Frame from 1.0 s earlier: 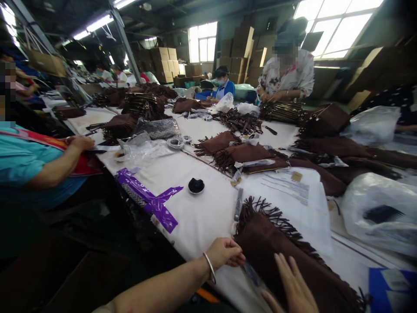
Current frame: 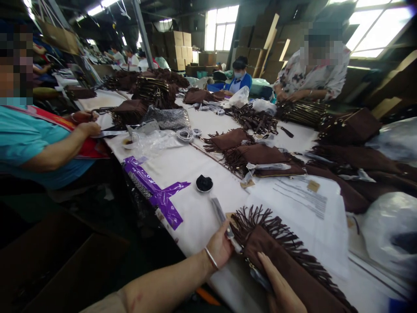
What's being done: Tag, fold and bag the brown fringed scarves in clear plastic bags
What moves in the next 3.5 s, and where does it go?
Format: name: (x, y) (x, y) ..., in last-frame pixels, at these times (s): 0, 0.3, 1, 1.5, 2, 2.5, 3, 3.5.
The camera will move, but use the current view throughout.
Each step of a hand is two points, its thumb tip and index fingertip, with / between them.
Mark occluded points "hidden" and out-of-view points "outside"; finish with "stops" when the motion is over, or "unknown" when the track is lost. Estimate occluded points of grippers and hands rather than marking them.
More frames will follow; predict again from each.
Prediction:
brown fringed scarf with tag: (283, 261) (283, 261) (292, 275) (295, 279) (299, 285) (306, 289) (301, 282) (298, 274)
left hand: (231, 222)/(240, 224) (238, 225)/(255, 233) (228, 206)/(224, 198) (221, 207)/(220, 197) (213, 292)/(225, 289) outside/(247, 310) (259, 308)/(261, 305) (229, 258)/(225, 262)
right hand: (280, 291)/(264, 260) (277, 293)/(259, 263) (266, 291)/(250, 264) (267, 289)/(250, 263) (249, 284)/(246, 260) (265, 281)/(254, 263) (263, 284)/(254, 261) (269, 290)/(259, 263)

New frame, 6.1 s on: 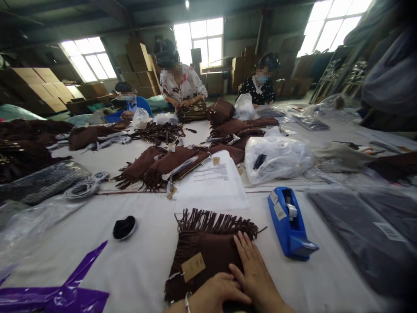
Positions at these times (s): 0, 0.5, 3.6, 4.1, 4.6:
brown fringed scarf with tag: (212, 259) (215, 263) hidden hidden (190, 234)
left hand: outside/(253, 312) (164, 230)/(169, 237) (197, 207)/(197, 207) (197, 204)/(196, 205) (199, 197)/(201, 195)

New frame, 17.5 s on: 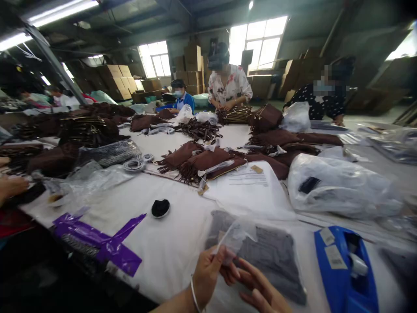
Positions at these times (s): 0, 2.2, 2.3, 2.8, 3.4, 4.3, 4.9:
brown fringed scarf with tag: (257, 255) (252, 254) (252, 255) (254, 257) (248, 276) (253, 280) (252, 283)
clear plastic bag: (251, 256) (248, 276) (247, 277) (250, 271) (245, 284) (250, 280) (250, 283)
left hand: (223, 245)/(234, 259) (183, 308)/(215, 299) (180, 312)/(212, 304) outside/(209, 286) (194, 252)/(195, 249) (237, 270)/(233, 269) (236, 271)/(233, 269)

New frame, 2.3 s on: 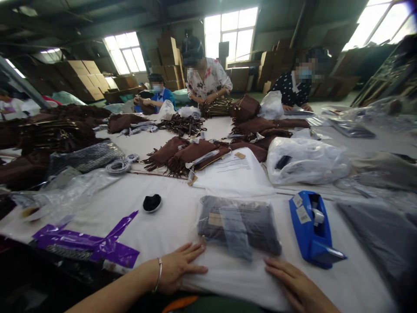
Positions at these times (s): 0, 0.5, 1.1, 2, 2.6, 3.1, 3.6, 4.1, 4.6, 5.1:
brown fringed scarf with tag: (238, 226) (240, 227) (236, 244) (240, 245) (239, 247) (236, 243) (236, 244) (236, 245) (235, 241) (230, 238)
piece of clear tape: hidden hidden hidden (334, 248) (348, 266) (273, 236) (253, 223) (251, 234) hidden hidden
left hand: (179, 285)/(207, 271) (185, 287)/(203, 258) (187, 234)/(189, 232) (227, 241)/(224, 241) (226, 242)/(223, 241) (226, 240)/(222, 240) (225, 240)/(222, 240) (225, 241)/(222, 241) (223, 239)/(223, 241) (227, 240)/(231, 234)
right hand: (286, 291)/(268, 272) (288, 277)/(279, 266) (281, 265)/(277, 260) (344, 254)/(333, 250) (346, 262)/(360, 254) (284, 255)/(281, 229) (256, 232)/(251, 222) (247, 242)/(257, 249) unknown

